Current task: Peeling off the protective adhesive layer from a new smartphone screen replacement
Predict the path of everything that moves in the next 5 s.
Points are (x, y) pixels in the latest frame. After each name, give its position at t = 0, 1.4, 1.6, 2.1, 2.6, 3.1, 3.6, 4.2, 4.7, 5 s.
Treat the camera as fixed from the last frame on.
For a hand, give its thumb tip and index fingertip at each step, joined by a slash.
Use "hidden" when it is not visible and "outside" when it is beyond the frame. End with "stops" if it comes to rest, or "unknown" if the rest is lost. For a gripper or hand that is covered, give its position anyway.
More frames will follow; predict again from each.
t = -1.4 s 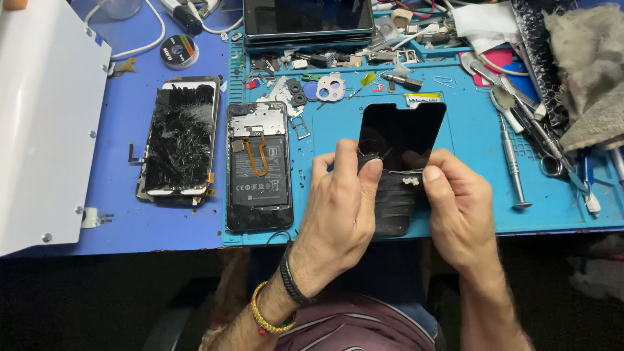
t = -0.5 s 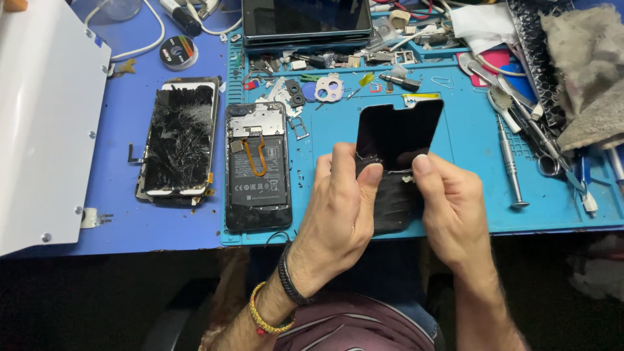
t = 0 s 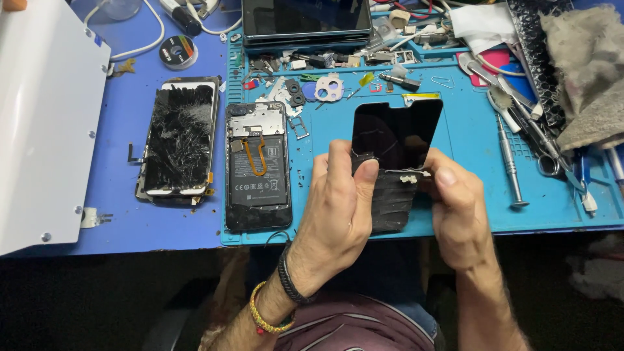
black notched phone screen with partly peeled adhesive layer: (391, 166) (406, 166) (400, 165) (416, 166) (416, 168) (424, 166) (420, 167) stops
left hand: (368, 169)/(365, 166) (380, 171)/(389, 151) (415, 168)/(378, 155) (392, 160)/(390, 167) (396, 167)/(388, 167) (413, 166)/(394, 168) (409, 168)/(390, 169) (407, 172)/(386, 168) (414, 172)/(387, 168) (398, 171)/(382, 172)
right hand: (437, 167)/(389, 171) (429, 166)/(405, 152) (423, 171)/(402, 159) (440, 167)/(417, 154) (438, 168)/(417, 150) (443, 167)/(431, 136) (439, 169)/(425, 139) (437, 169)/(417, 150) (437, 170)/(419, 143) (436, 169)/(417, 155)

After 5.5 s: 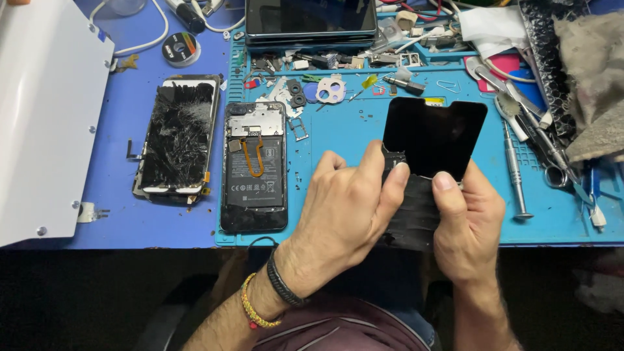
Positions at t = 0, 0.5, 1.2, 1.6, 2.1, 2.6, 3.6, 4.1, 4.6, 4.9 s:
left hand: (404, 174)/(383, 167) (410, 169)/(374, 176) (404, 171)/(387, 168) (413, 179)/(383, 175) (393, 168)/(384, 176) (391, 166)/(388, 178) (394, 160)/(374, 166) (395, 161)/(381, 154) (395, 163)/(381, 159) (378, 160)/(395, 134)

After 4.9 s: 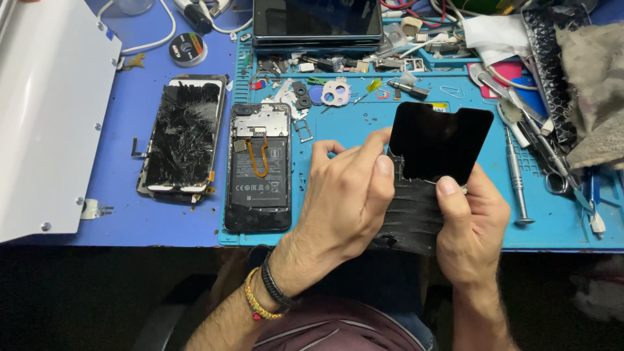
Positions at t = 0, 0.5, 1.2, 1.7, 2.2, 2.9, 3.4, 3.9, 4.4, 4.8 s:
black notched phone screen with partly peeled adhesive layer: (426, 179) (422, 181) (423, 180) (422, 181) (419, 182) (425, 197) (412, 190) (418, 183) stops
left hand: (384, 162)/(400, 136) (388, 163)/(378, 183) (390, 166)/(384, 183) (384, 166)/(381, 188) (382, 162)/(375, 191) (403, 184)/(394, 184) (387, 173)/(378, 191) (406, 167)/(383, 177) (389, 159)/(392, 157) (398, 162)/(387, 175)
right hand: (447, 179)/(434, 152) (441, 181)/(430, 160) (443, 180)/(433, 151) (443, 182)/(431, 153) (439, 182)/(427, 154) (434, 194)/(422, 173) (414, 165)/(405, 164) (424, 158)/(413, 156) (430, 156)/(420, 149) (429, 159)/(419, 151)

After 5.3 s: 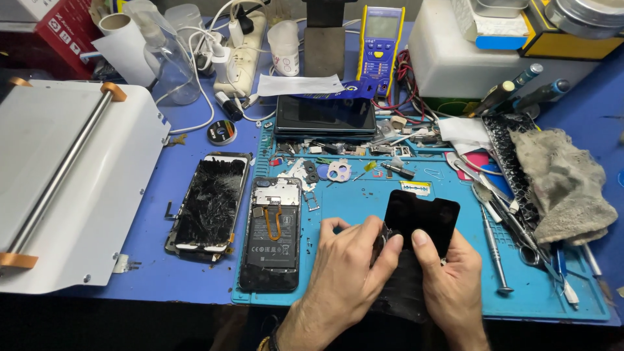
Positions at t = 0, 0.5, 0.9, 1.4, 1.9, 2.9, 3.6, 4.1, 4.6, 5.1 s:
black notched phone screen with partly peeled adhesive layer: (411, 255) (413, 240) (407, 247) (405, 254) (405, 254) (406, 254) (406, 254) (407, 255) (409, 266) (412, 261)
left hand: (399, 241)/(381, 246) (376, 226)/(384, 228) (388, 237)/(372, 243) (400, 247)/(374, 247) (379, 236)/(374, 247) (386, 237)/(378, 245) (388, 236)/(371, 251) (361, 228)/(385, 211) (378, 239)/(376, 252) (382, 231)/(379, 253)
right hand: (417, 233)/(411, 224) (421, 221)/(419, 220) (415, 228)/(413, 229) (415, 237)/(413, 238) (413, 237)/(411, 230) (415, 238)/(411, 230) (417, 235)/(414, 235) (416, 238)/(413, 234) (417, 246)/(412, 238) (421, 241)/(415, 244)

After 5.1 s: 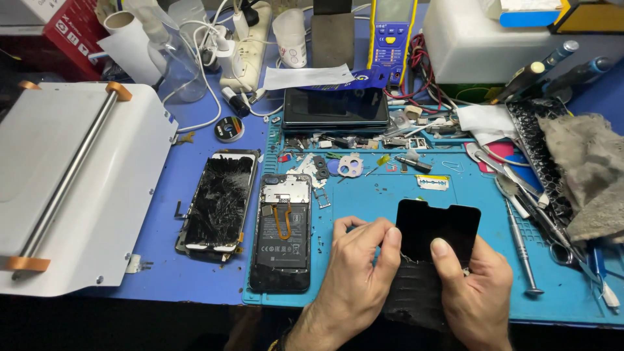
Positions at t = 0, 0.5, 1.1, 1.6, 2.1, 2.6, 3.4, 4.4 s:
left hand: (396, 233)/(392, 255) (401, 237)/(400, 255) (383, 232)/(404, 223) (389, 244)/(407, 240) (401, 245)/(396, 259) (409, 245)/(393, 254) (375, 238)/(399, 224) (412, 250)/(399, 261)
right hand: (438, 241)/(432, 244) (435, 244)/(427, 243) (436, 237)/(432, 238) (443, 236)/(445, 250) (446, 237)/(444, 247) (447, 239)/(446, 246) (445, 239)/(441, 238) (452, 234)/(450, 246)

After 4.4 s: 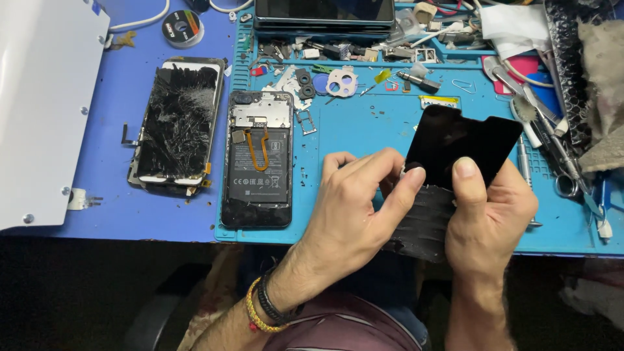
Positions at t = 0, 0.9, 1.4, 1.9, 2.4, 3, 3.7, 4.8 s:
left hand: (420, 179)/(400, 191) (414, 185)/(400, 194) (426, 188)/(402, 189) (428, 186)/(409, 189) (405, 187)/(393, 201) (423, 191)/(395, 204) (425, 193)/(398, 202) (404, 189)/(410, 178)
right hand: (465, 160)/(458, 175) (470, 159)/(457, 150) (462, 159)/(448, 161) (456, 163)/(443, 164) (461, 162)/(448, 177) (471, 156)/(455, 171) (468, 158)/(458, 182) (470, 158)/(454, 172)

